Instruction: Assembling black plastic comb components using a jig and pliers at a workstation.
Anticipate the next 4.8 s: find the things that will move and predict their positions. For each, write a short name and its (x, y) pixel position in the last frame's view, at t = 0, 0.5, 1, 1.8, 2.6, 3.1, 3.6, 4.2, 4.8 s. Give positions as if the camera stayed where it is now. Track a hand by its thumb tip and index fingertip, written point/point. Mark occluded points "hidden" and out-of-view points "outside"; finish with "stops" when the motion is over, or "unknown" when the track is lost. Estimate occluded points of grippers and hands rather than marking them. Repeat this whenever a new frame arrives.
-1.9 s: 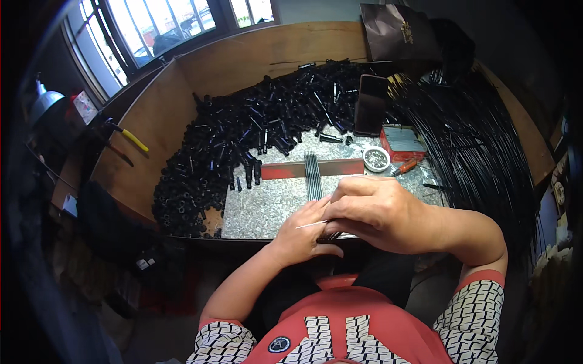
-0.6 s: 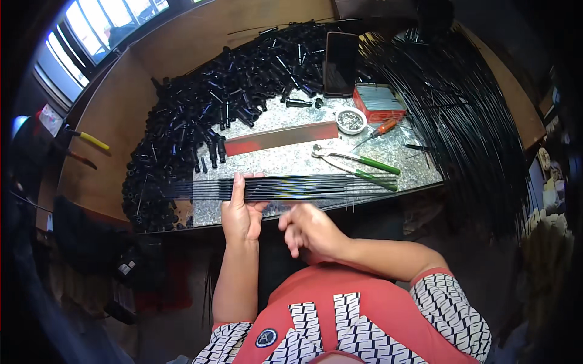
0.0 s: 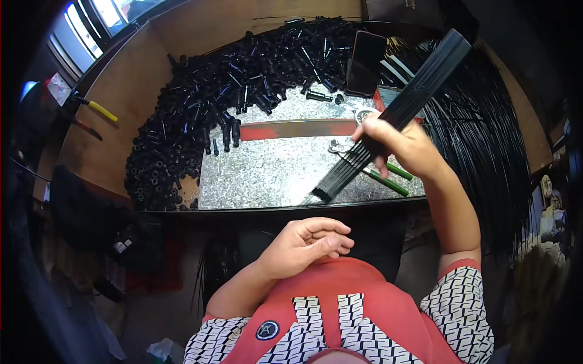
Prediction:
bundle of thin black ribs: (392, 118) (328, 179) (378, 179) (329, 210) (321, 214) stops
small black plastic runner: hidden hidden hidden hidden (289, 142) (294, 152) (301, 155) (304, 157) (301, 162)
left hand: (335, 237)/(345, 228) (316, 149)/(303, 110) (370, 185)/(361, 115) (193, 154)/(194, 147) (289, 138)/(285, 124) (290, 150)/(292, 135) (299, 153)/(301, 137) (301, 168)/(305, 158) (300, 173)/(305, 161)
right hand: (366, 124)/(356, 143) (314, 212)/(323, 207) (351, 202)/(318, 206) (321, 188)/(321, 195) (313, 188)/(314, 196) (312, 185)/(310, 193) (309, 186)/(309, 193) (309, 187)/(309, 190) (308, 192)/(306, 191)

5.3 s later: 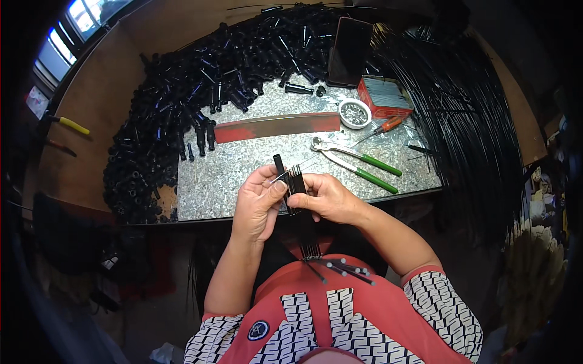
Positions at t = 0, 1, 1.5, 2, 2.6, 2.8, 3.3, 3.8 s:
small black plastic runner: (281, 168) (282, 168) (291, 166) (297, 167) (307, 170) (303, 171) (305, 171) (299, 172)
black plastic sleeve tube: (299, 89) (299, 89) (299, 89) (301, 95) (301, 143) (298, 143) stops
left hand: (283, 184)/(284, 165) (272, 178)/(297, 169) (280, 175)/(302, 164) (287, 175)/(309, 162) (295, 177)/(320, 176) (293, 180)/(318, 177) (296, 179)/(321, 178) (289, 177)/(313, 174)
right hand: (288, 199)/(295, 203) (286, 198)/(295, 201) (316, 104)/(317, 101) (304, 98)/(295, 91) (291, 153)/(286, 135) (289, 155)/(289, 133) (288, 160)/(289, 139) (289, 160)/(291, 135)

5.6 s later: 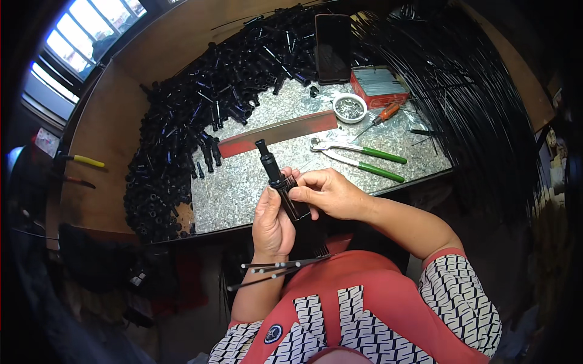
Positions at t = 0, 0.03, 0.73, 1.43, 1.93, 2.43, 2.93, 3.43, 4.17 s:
bundle of thin black ribs: (305, 232) (305, 232) (305, 231) (280, 222) (198, 218) (194, 223) (222, 209) (205, 207) (204, 215)
small black plastic runner: (277, 183) (277, 183) (274, 184) (264, 189) (215, 204) (220, 215) (238, 199) (225, 210) (225, 216)
black plastic sleeve tube: (268, 161) (268, 161) (264, 163) (248, 169) (199, 188) (200, 202) (217, 184) (203, 198) (206, 207)
thin silver wire: hidden hidden hidden hidden hidden (233, 205) (249, 189) (236, 208) (237, 207)
left hand: (271, 188)/(284, 171) (270, 188)/(285, 170) (269, 188)/(284, 167) (251, 183)/(274, 162) (218, 208)/(210, 197) (220, 222)/(212, 204) (254, 204)/(216, 183) (239, 208)/(222, 197) (241, 208)/(229, 204)
right hand: (291, 193)/(298, 202) (291, 193)/(298, 203) (287, 192)/(294, 205) (270, 203)/(286, 210) (226, 216)/(242, 209) (231, 228)/(244, 223) (245, 210)/(261, 206) (246, 217)/(253, 211) (243, 220)/(250, 212)

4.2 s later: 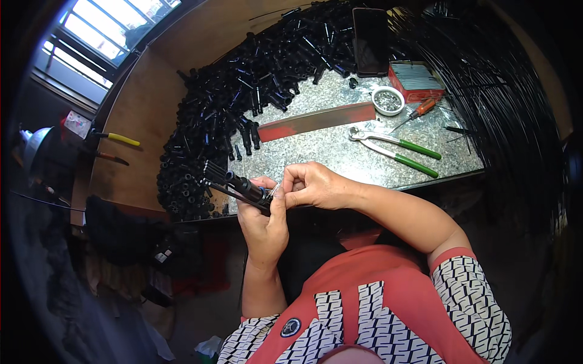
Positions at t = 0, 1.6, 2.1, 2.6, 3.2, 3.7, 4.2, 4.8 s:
bundle of thin black ribs: (241, 193) (246, 200) (257, 194) (266, 191) (278, 196) (277, 184) (254, 198) (249, 196)
small black plastic runner: (263, 196) hidden (284, 205) (290, 203) (297, 208) hidden hidden hidden
black plastic sleeve tube: (244, 186) (255, 195) (267, 192) (276, 189) (290, 199) (289, 186) (266, 200) (260, 198)
green-handled pliers: (393, 148) (370, 145) (346, 167) (353, 185) (358, 227) (360, 224) (347, 221) (341, 211)
thin silver wire: (275, 189) hidden hidden (295, 196) (305, 205) hidden hidden hidden
left hand: (279, 189)/(268, 184) (289, 189)/(283, 191) (313, 212)/(281, 177) (321, 209)/(291, 177) (321, 232)/(318, 199) (321, 222)/(308, 196) (296, 221)/(289, 196) (291, 217)/(288, 196)
right hand: (280, 202)/(287, 195) (379, 170)/(398, 162) (368, 165)/(370, 146) (383, 183)/(383, 175) (381, 257)/(372, 235) (372, 246)/(371, 240) (364, 240)/(371, 235) (360, 231)/(362, 201)

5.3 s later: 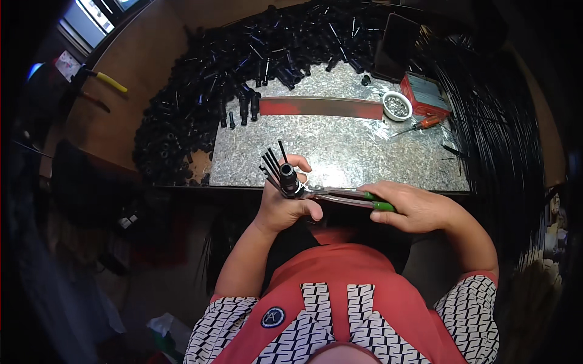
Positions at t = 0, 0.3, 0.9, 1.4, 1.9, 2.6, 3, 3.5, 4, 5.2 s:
bundle of thin black ribs: (276, 173) (262, 168) (268, 168) (277, 169) (261, 165) (268, 177) (285, 212) (281, 189) (278, 179) (261, 173)
black plastic sleeve tube: (289, 177) (275, 171) (279, 174) (290, 177) (274, 170) (281, 179) (304, 206) (296, 192) (292, 182) (276, 175)
green-handled pliers: (351, 197) (347, 198) (356, 194) (354, 200) (363, 168) (359, 200) (370, 235) (362, 227) (360, 212) (343, 199)
left hand: (322, 219)/(306, 175) (315, 207)/(295, 163) (313, 217)/(299, 167) (324, 216)/(296, 177) (296, 205)/(291, 178) (302, 216)/(296, 181) (320, 242)/(330, 198) (308, 235)/(323, 193) (314, 229)/(324, 186) (303, 212)/(305, 182)
right hand: (372, 218)/(361, 196) (360, 220)/(362, 206) (388, 199)/(380, 172) (377, 214)/(374, 186) (391, 168)/(408, 160) (386, 218)/(399, 202) (400, 274)/(382, 247) (383, 251)/(381, 242) (385, 241)/(381, 229) (351, 216)/(360, 201)

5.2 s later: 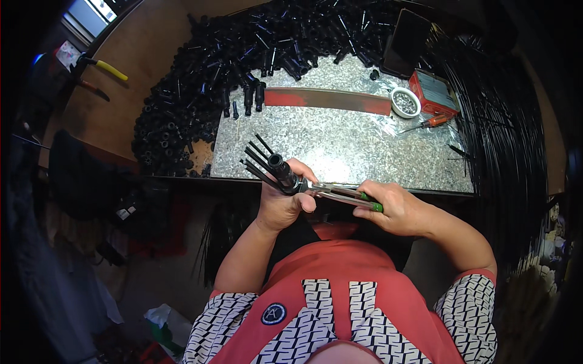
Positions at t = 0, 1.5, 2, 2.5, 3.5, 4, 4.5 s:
bundle of thin black ribs: (266, 167) (285, 180) (285, 172) (290, 173) (288, 171) (285, 177) (286, 170)
black plastic sleeve tube: (281, 170) (297, 186) (296, 177) stops
green-handled pliers: (348, 196) (380, 93) (386, 83) (336, 168) (331, 173) (318, 174) (331, 163)
left hand: (309, 210)/(311, 177) (330, 213)/(315, 166) (330, 203)/(315, 160) (333, 203)/(316, 157) (326, 205)/(320, 161) (325, 208)/(314, 159) (324, 204)/(311, 156)
right hand: (356, 214)/(365, 199) (404, 104)/(404, 105) (403, 102)/(405, 100) (322, 185)/(322, 179) (318, 188)/(317, 176) (315, 189)/(315, 178) (318, 186)/(318, 181)

